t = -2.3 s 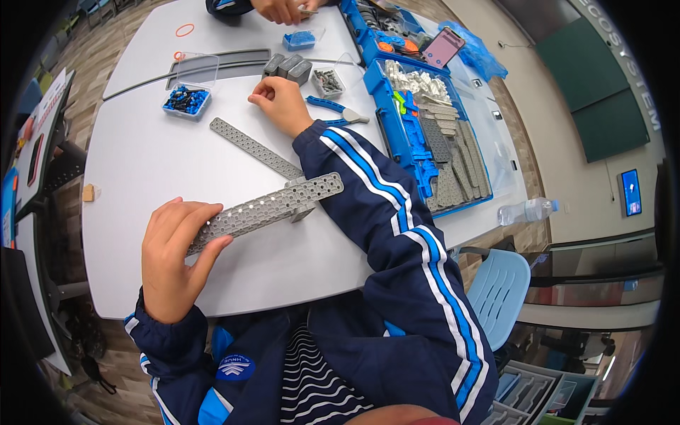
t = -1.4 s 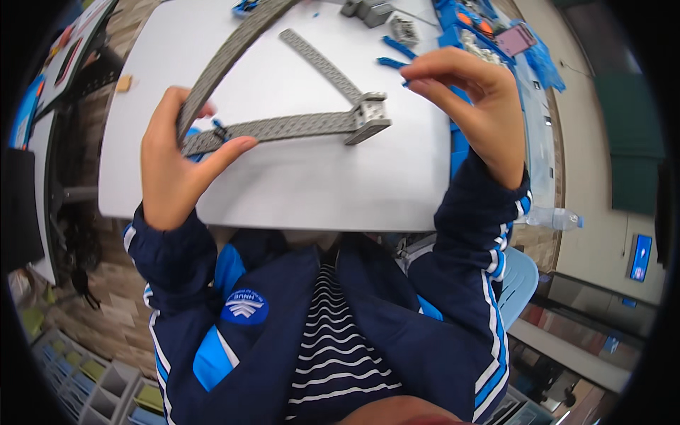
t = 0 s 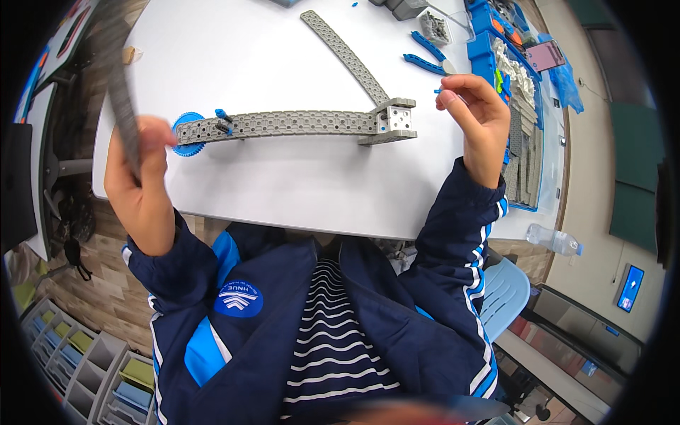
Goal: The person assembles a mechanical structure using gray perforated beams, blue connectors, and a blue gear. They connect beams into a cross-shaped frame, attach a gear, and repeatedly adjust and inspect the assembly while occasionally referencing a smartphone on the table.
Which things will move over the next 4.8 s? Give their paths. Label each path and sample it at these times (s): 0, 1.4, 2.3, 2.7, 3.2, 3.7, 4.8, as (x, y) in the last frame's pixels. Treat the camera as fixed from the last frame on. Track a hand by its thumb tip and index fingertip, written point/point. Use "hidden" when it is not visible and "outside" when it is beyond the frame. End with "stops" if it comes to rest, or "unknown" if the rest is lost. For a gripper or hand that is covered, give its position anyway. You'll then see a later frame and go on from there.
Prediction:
long gray perforated beam: (119, 85) (84, 171) (383, 49) (397, 47) (406, 42) (380, 35) (338, 55)
gray beam assembly with blue gear: (295, 123) (295, 123) (283, 122) (291, 123) (296, 133) (271, 130) (255, 130)
small blue connector pin: (437, 91) (416, 87) (411, 110) (407, 114) (402, 119) (396, 125) hidden
left hand: (152, 127)/(162, 143) (118, 161)/(137, 182) (393, 122)/(390, 98) (407, 122)/(404, 100) (405, 127)/(404, 104) (383, 127)/(384, 109) (368, 131)/(368, 110)
right hand: (445, 95)/(445, 80) (421, 90)/(416, 83) (419, 109)/(439, 82) (426, 107)/(447, 79) (426, 113)/(445, 89) (370, 7)/outside (393, 131)/(380, 99)

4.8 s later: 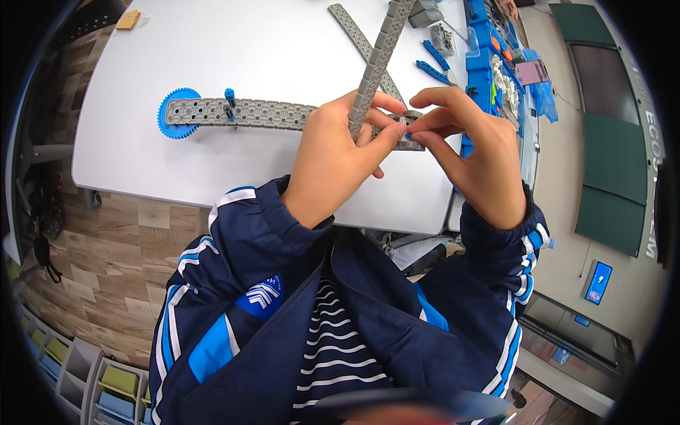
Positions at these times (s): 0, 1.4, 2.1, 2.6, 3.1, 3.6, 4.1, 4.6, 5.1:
long gray perforated beam: (381, 55) (401, 72) (397, 63) (392, 65) (367, 57) (374, 60) (377, 60) (373, 60) (366, 62)
gray beam assembly with blue gear: (285, 116) (354, 135) (354, 134) (356, 138) (336, 125) (340, 129) (340, 133) stops
small blue connector pin: (409, 135) hidden hidden hidden hidden (422, 62) hidden hidden hidden
left hand: (403, 130)/(400, 111) (446, 147)/(437, 103) (440, 135)/(437, 115) (438, 133)/(435, 111) (423, 111)/(417, 95) (424, 120)/(423, 106) (421, 123)/(423, 110) (418, 119)/(421, 109) (417, 117)/(417, 112)
right hand: (424, 133)/(421, 104) (458, 97)/(462, 65) (453, 94)/(463, 65) (449, 82)/(464, 74) (463, 71)/(474, 55) (441, 69)/(447, 53) (444, 74)/(453, 62) (440, 75)/(449, 71) (434, 79)/(442, 84)

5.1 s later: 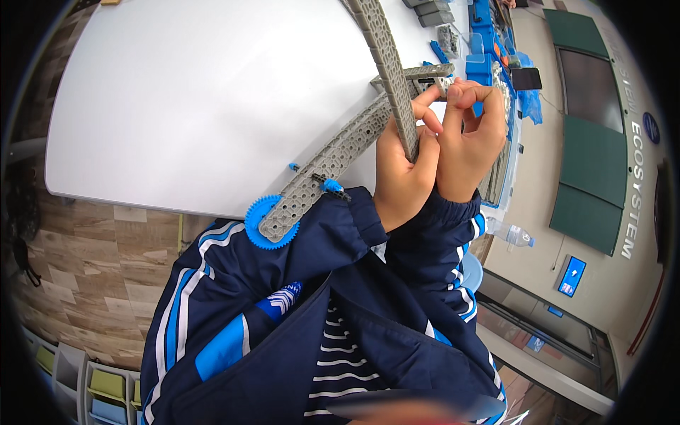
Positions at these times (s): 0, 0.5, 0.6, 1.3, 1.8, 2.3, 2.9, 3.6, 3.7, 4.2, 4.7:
long gray perforated beam: (389, 66) (389, 62) (386, 61) (383, 62) (387, 61) (387, 65) (391, 70) (492, 212) (483, 224) (418, 122) (405, 104)
gray beam assembly with blue gear: (351, 143) (344, 141) (343, 142) (339, 131) (339, 136) (340, 138) (335, 147) (345, 144) stops
small blue connector pin: hidden hidden hidden (443, 66) hidden hidden hidden (453, 81) (453, 81) (453, 81) hidden
small blue connector pin: hidden hidden hidden (457, 80) (443, 86) (444, 88) (451, 93) (460, 100) (460, 100) (460, 100) hidden
left hand: (435, 131)/(437, 127) (428, 129)/(431, 128) (430, 128)/(432, 125) (430, 121)/(429, 116) (432, 123)/(430, 117) (435, 129)/(431, 120) (438, 138)/(433, 131) (412, 240)/(427, 214) (405, 249)/(422, 222) (321, 192)/(335, 153) (317, 181)/(322, 146)
right hand: (453, 92)/(461, 100) (448, 85)/(456, 96) (450, 84)/(458, 91) (464, 85)/(475, 57) (458, 81)/(470, 43) (461, 83)/(470, 54) (454, 86)/(464, 65) (560, 252)/(510, 151) (535, 219)/(504, 165) (470, 89)/(458, 76) (462, 64)/(444, 44)

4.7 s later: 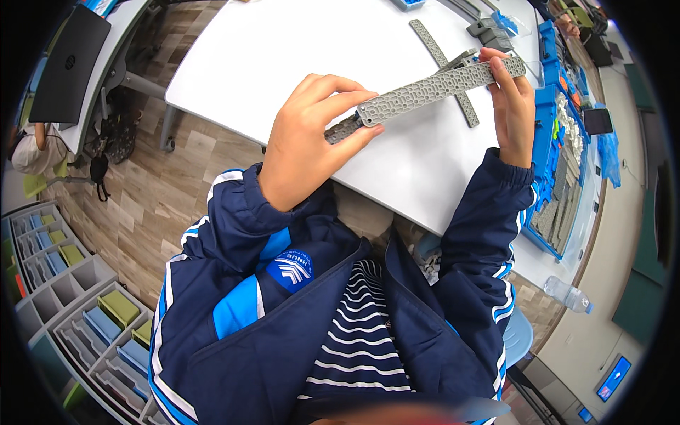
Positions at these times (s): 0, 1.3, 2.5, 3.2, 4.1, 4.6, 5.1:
long gray perforated beam: (444, 85) (435, 89) (437, 102) (433, 101) (429, 98) stops
gray beam assembly with blue gear: (348, 126) (344, 131) (396, 97) (402, 107) (400, 108) (400, 115) (397, 113)
left hand: (368, 128)/(372, 97) (371, 135)/(371, 94) (362, 117)/(359, 108) (374, 125)/(368, 138) (374, 142)/(368, 127) (372, 149)/(367, 136) (374, 147)/(369, 136)
right hand: (497, 61)/(485, 50) (488, 59)/(486, 54) (497, 67)/(496, 59) unknown

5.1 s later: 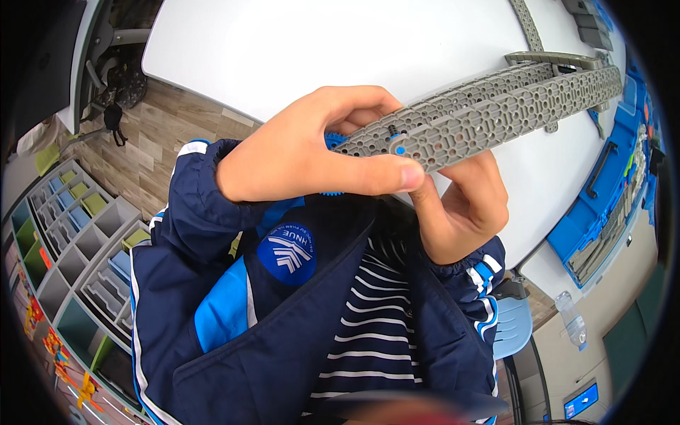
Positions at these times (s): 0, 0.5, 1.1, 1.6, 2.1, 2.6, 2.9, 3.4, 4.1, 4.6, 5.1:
long gray perforated beam: (514, 115) (502, 94) (516, 101) (491, 99) (496, 114) (522, 134) (515, 137) outside outside outside outside
gray beam assembly with blue gear: (459, 99) (471, 97) (494, 107) (468, 108) (478, 122) (501, 138) (491, 142) (475, 65) (522, 21) (514, 11) (530, 8)
left hand: (416, 183)/(413, 136) (403, 179)/(396, 129) (381, 177)/(388, 125) (421, 126)/(404, 36) (581, 124)/(549, 70) (575, 129)/(559, 82) (569, 130)/(552, 80) unknown
right hand: (402, 169)/(417, 158) (635, 121)/(623, 98) (598, 87)/(572, 60) (591, 83)/(568, 60) (594, 95)/(568, 71) (594, 94)/(570, 105) (589, 95)/(573, 100) (603, 115)/(504, 37) (552, 102)/(538, 51) (548, 101)/(531, 60) (573, 94)/(551, 71)

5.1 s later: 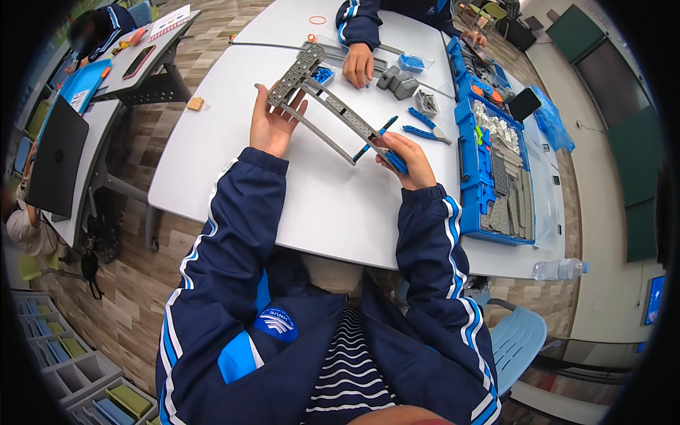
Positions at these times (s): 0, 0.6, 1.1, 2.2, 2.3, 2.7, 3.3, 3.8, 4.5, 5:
long gray perforated beam: (308, 124) (307, 126) (310, 128) (312, 132) (312, 132) (312, 135) (323, 166) (319, 153) (328, 146) (327, 123)
gray beam assembly with blue gear: (342, 112) (344, 115) (344, 117) (346, 124) (345, 122) (346, 124) (345, 145) (349, 126) (357, 126) (349, 129)
left hand: (262, 87)/(282, 85) (259, 89)/(276, 89) (270, 91)/(280, 89) (282, 89)/(288, 91) (282, 89)/(289, 92) (282, 90)/(292, 92) (299, 128)/(299, 120) (284, 115)/(286, 117) (279, 114)/(290, 107) (283, 127)/(286, 103)
right hand: (387, 136)/(375, 136) (387, 135)/(376, 137) (385, 142)/(379, 135) (381, 155)/(377, 150) (381, 155)/(377, 150) (380, 156)/(377, 147) (391, 164)/(385, 157) (405, 149)/(408, 127) (430, 130)/(416, 132) (422, 135)/(409, 144)

